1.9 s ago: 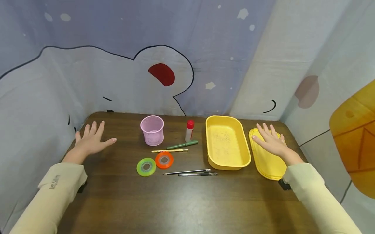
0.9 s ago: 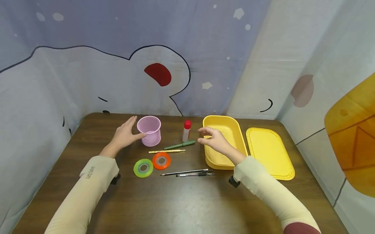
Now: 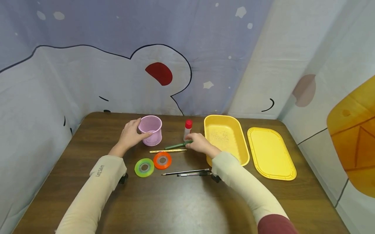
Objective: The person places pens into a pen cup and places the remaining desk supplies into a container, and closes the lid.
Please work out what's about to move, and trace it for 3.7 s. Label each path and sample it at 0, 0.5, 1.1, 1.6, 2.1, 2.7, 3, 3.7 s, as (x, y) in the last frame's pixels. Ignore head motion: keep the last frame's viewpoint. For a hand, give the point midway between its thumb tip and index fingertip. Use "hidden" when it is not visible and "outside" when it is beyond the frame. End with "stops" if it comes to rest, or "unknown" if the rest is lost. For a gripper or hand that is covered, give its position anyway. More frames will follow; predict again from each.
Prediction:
green pen: (180, 145) (180, 145) (177, 142) (178, 142) (179, 142) (177, 141) (175, 143) (168, 127)
right hand: (183, 142) (182, 145) (182, 145) (183, 146) (182, 147) (184, 146) (184, 148) (178, 132)

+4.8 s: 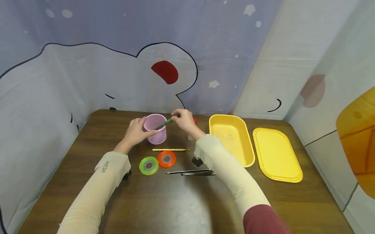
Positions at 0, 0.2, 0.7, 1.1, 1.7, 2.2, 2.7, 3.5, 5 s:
yellow pencil: (171, 150) (171, 150) (171, 150) (171, 150) (171, 150) (171, 150) (171, 150) (171, 148) (171, 124)
right hand: (170, 116) (168, 116) (165, 117) (166, 122) (173, 139) (178, 144) (181, 151) (182, 151) (182, 123)

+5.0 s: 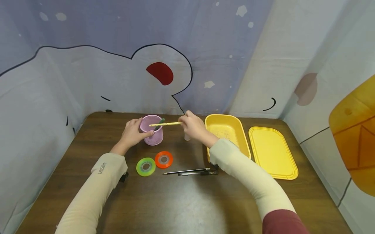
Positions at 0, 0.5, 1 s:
yellow pencil: (167, 124) (163, 125) (159, 124)
right hand: (178, 123) (171, 121) (164, 121)

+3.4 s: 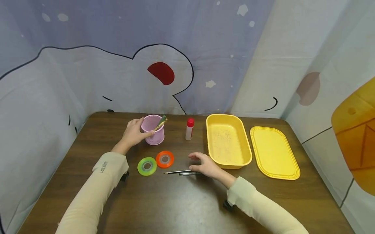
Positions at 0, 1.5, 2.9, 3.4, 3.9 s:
black and silver striped pencil: (186, 171) (190, 173) (191, 175) (186, 168) (184, 138)
right hand: (187, 161) (203, 175) (204, 180) (201, 172) (199, 142)

